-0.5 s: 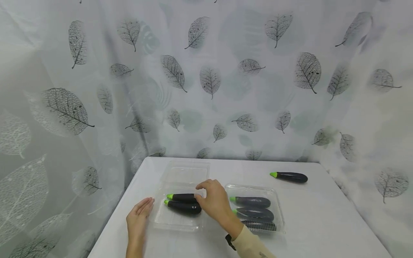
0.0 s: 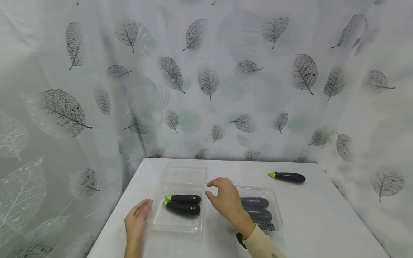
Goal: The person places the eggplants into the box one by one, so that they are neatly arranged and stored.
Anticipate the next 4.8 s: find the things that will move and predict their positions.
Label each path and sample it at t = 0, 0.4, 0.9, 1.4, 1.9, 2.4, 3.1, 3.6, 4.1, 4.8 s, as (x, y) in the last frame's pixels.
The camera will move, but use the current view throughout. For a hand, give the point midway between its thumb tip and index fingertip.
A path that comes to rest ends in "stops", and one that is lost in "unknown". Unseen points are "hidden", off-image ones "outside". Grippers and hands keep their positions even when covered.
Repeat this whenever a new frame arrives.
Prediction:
right hand: (208, 190) (220, 188) (238, 186) (253, 182) (271, 177) (277, 175) (284, 176) (290, 177) stops

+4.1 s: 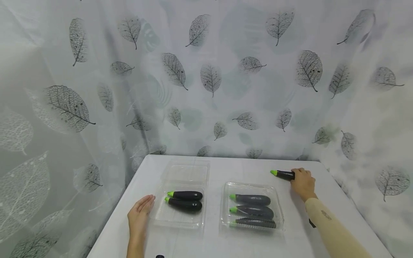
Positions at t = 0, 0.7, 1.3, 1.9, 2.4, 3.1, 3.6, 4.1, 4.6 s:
dark eggplant with green stem: (288, 176) (289, 173) (288, 169) (284, 167) (279, 168) (268, 172) (254, 177) (241, 179) (226, 182)
right hand: (295, 176) (294, 174) (293, 170) (288, 168) (283, 169) (272, 174) (260, 179) (247, 181) (233, 185)

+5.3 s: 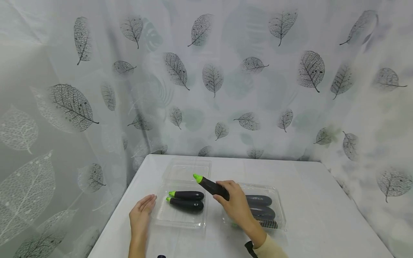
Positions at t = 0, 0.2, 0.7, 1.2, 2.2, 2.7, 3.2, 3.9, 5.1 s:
dark eggplant with green stem: (212, 188) (208, 189) (199, 194) (192, 197) (179, 212) (182, 214) stops
left hand: (153, 198) (153, 198) (154, 198) (153, 198) (154, 197) (154, 198) (154, 198) (150, 198) (153, 182)
right hand: (217, 190) (213, 191) (204, 196) (198, 199) (186, 213) (187, 214) (186, 210) (197, 190) (214, 184)

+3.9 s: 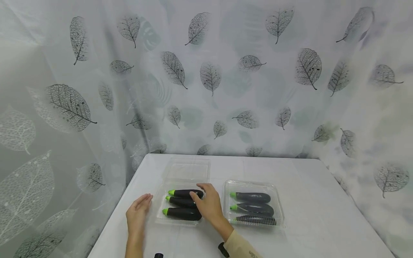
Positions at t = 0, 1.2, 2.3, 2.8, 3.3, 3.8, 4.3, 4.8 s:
clear plastic box with hinged lid: (184, 191) (184, 191) (184, 191) (184, 188) (183, 188) (182, 190) (181, 199) (181, 200)
left hand: (149, 197) (153, 181) (159, 181) stops
right hand: (196, 188) (213, 182) (210, 182) (210, 180) (210, 178) (209, 181) (208, 184) (208, 185)

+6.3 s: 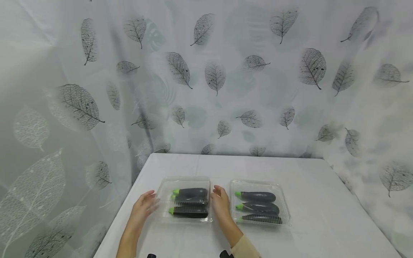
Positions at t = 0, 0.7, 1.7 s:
left hand: (155, 194) (155, 205) (156, 215)
right hand: (215, 190) (213, 204) (209, 218)

